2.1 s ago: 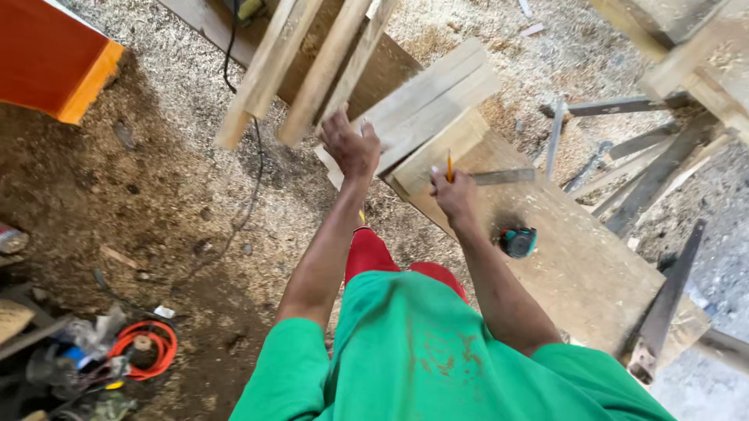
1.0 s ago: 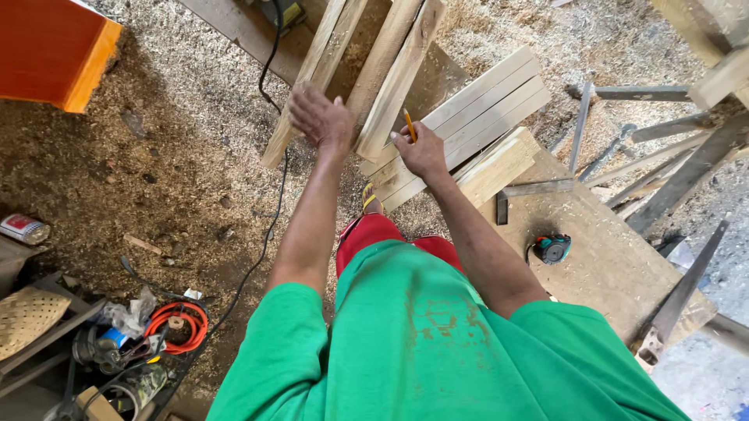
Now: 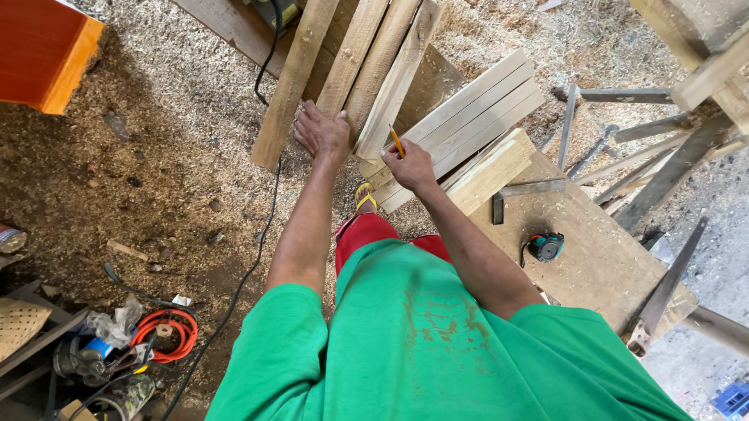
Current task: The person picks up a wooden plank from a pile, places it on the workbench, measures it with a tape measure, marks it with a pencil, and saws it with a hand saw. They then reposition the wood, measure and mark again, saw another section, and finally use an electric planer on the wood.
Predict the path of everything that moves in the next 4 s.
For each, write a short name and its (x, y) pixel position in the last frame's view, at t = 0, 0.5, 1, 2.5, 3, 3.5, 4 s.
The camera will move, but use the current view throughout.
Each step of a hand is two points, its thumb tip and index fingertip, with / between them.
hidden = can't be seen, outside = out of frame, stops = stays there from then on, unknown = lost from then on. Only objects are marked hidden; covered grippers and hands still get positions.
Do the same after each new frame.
long tan wooden plank: (300, 64) (300, 64) (310, 53) (522, 164) (610, 256) (633, 274) (612, 261)
yellow pencil: (397, 141) (395, 141) (388, 142) (556, 174) (572, 307) (599, 354) (618, 389)
left hand: (344, 115)/(306, 99) (349, 112)/(309, 99) (308, 118)/(279, 84) (508, 163)/(523, 175) (595, 231)/(611, 235) (627, 224)/(619, 213) (590, 264)/(604, 236)
right hand: (383, 154)/(394, 154) (381, 154)/(391, 155) (375, 154)/(385, 155) (543, 174)/(527, 167) (557, 313)/(549, 286) (566, 356)/(578, 324) (599, 370)/(633, 369)

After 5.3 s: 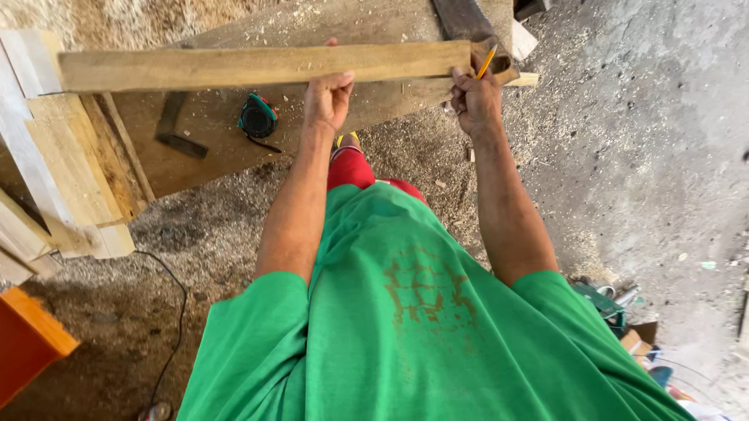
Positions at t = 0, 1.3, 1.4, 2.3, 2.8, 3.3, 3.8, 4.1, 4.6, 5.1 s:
long tan wooden plank: (267, 66) (285, 58) stops
yellow pencil: (486, 63) (351, 64) (350, 69) (476, 36) (435, 33) (402, 52) (398, 53) (398, 53) (398, 54) (423, 24)
teal and black tape measure: (258, 117) (299, 98) (326, 88) (332, 60) (318, 63) (322, 61) (320, 59) stops
left hand: (347, 75)/(337, 39) (323, 107)/(308, 96) (350, 92)/(332, 75) (347, 74)/(320, 64) (344, 72)/(312, 63) (347, 66)/(309, 57) (343, 66)/(305, 61) (344, 67)/(308, 63) (344, 67)/(306, 60) (350, 63)/(316, 69)
right hand: (455, 72)/(467, 50) (340, 80)/(343, 81) (343, 81)/(349, 86) (452, 44)/(457, 46) (422, 29)/(410, 51) (380, 62)/(384, 56) (376, 63)/(382, 57) (377, 64)/(381, 58) (377, 62)/(383, 58) (396, 36)/(396, 54)

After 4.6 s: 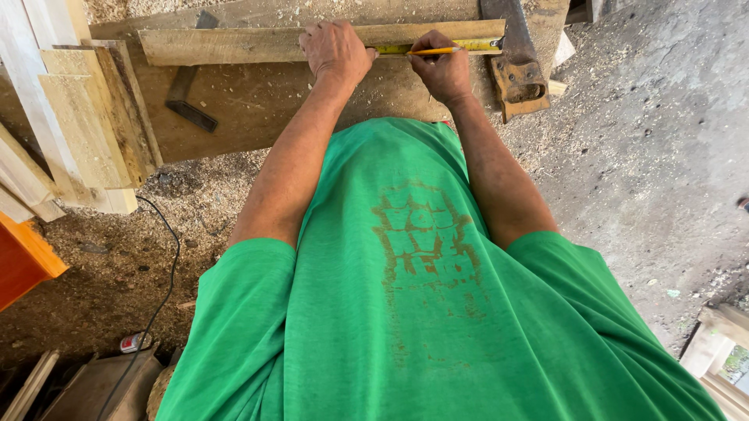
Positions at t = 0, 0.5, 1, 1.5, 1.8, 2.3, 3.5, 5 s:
long tan wooden plank: (318, 42) (318, 42) (318, 42) (320, 27) (298, 16) (296, 44) stops
yellow pencil: (434, 51) (465, 30) (368, 52) (325, 17) outside (352, 25) (398, 58) (412, 47)
metal try square: (183, 83) (183, 83) (183, 83) (193, 76) (216, 104) (301, 57) (375, 49) (375, 47)
teal and black tape measure: (356, 53) (351, 55) (290, 86) (280, 104) stops
left hand: (376, 53)/(338, 38) (384, 51)/(346, 48) (325, 74)/(289, 67) (220, 84)/(183, 94) (230, 123)/(235, 123) (330, 101)/(319, 96) (367, 87)/(383, 23) (364, 92)/(384, 26)
right hand: (411, 56)/(418, 53) (436, 36)/(432, 53) (379, 62)/(385, 69) (366, 42)/outside (342, 29)/outside (364, 34)/(359, 58) (383, 76)/(379, 75) (408, 54)/(406, 68)

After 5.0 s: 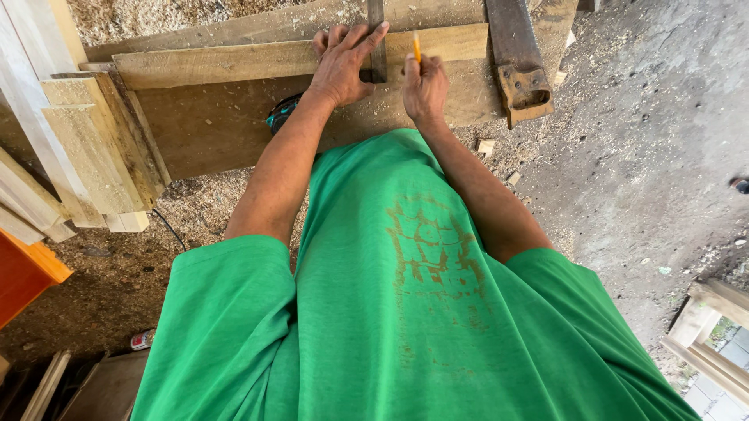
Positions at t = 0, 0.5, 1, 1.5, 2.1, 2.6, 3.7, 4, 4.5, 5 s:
long tan wooden plank: (302, 57) (302, 57) (302, 57) (302, 57) (302, 57) (296, 45) (477, 37) (489, 29) (475, 32) (489, 32)
yellow pencil: (417, 49) (401, 70) (403, 99) (378, 75) (291, 86) (299, 95) stops
metal try square: (378, 49) (376, 46) (376, 45) (357, 44) (232, 121) stops
hand saw with wooden handle: (514, 37) (514, 37) (514, 37) (514, 37) (514, 37) (514, 37) (688, 16) (700, 20) (688, 16) outside
left hand: (366, 92)/(385, 25) (368, 86)/(386, 19) (370, 81)/(383, 17) (357, 78)/(352, 54) (288, 128)/(265, 123) (352, 60)/(349, 12) (505, 52)/(522, 12) (508, 38)/outside (522, 3)/(507, 0) (536, 12)/(521, 9)
right hand: (410, 51)/(407, 65) (391, 59)/(391, 33) (392, 91)/(389, 75) (384, 86)/(389, 84) (326, 79)/(331, 60) (450, 78)/(483, 58) (574, 107)/(580, 106) (591, 101)/(591, 106) (600, 98)/(611, 87) (594, 97)/(597, 76)

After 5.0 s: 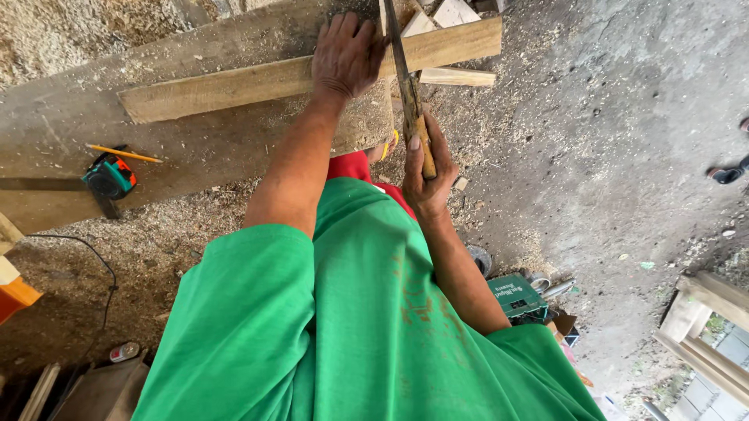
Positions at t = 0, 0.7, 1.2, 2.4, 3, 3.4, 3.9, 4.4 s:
hand saw with wooden handle: (400, 61) (408, 94) (412, 107) (397, 38) (399, 60) (396, 26) stops
right hand: (418, 139)/(427, 114) (421, 173)/(432, 145) (426, 191)/(437, 163) (399, 106)/(413, 83) (405, 129)/(418, 100) (402, 102)/(413, 71) stops

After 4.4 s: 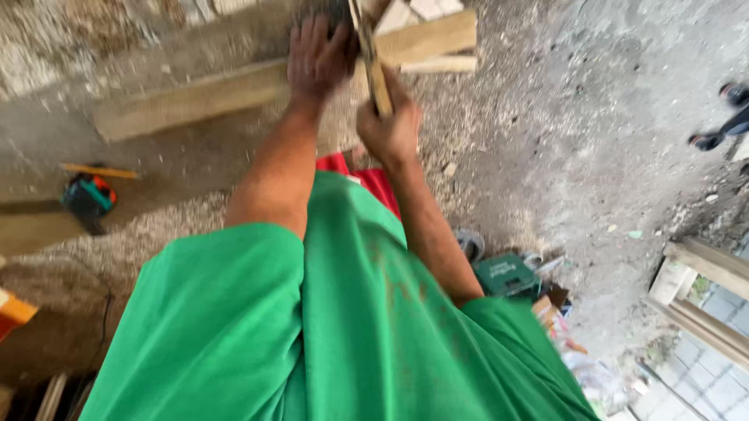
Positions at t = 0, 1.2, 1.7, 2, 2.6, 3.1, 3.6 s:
hand saw with wooden handle: (362, 29) (390, 136) (395, 144) (360, 27) (380, 84) (383, 91) (383, 92)
right hand: (376, 104)/(386, 67) (410, 226)/(423, 194) (415, 238)/(429, 202) (373, 88)/(382, 59) (389, 167)/(406, 133) (396, 175)/(410, 143) (391, 174)/(405, 139)

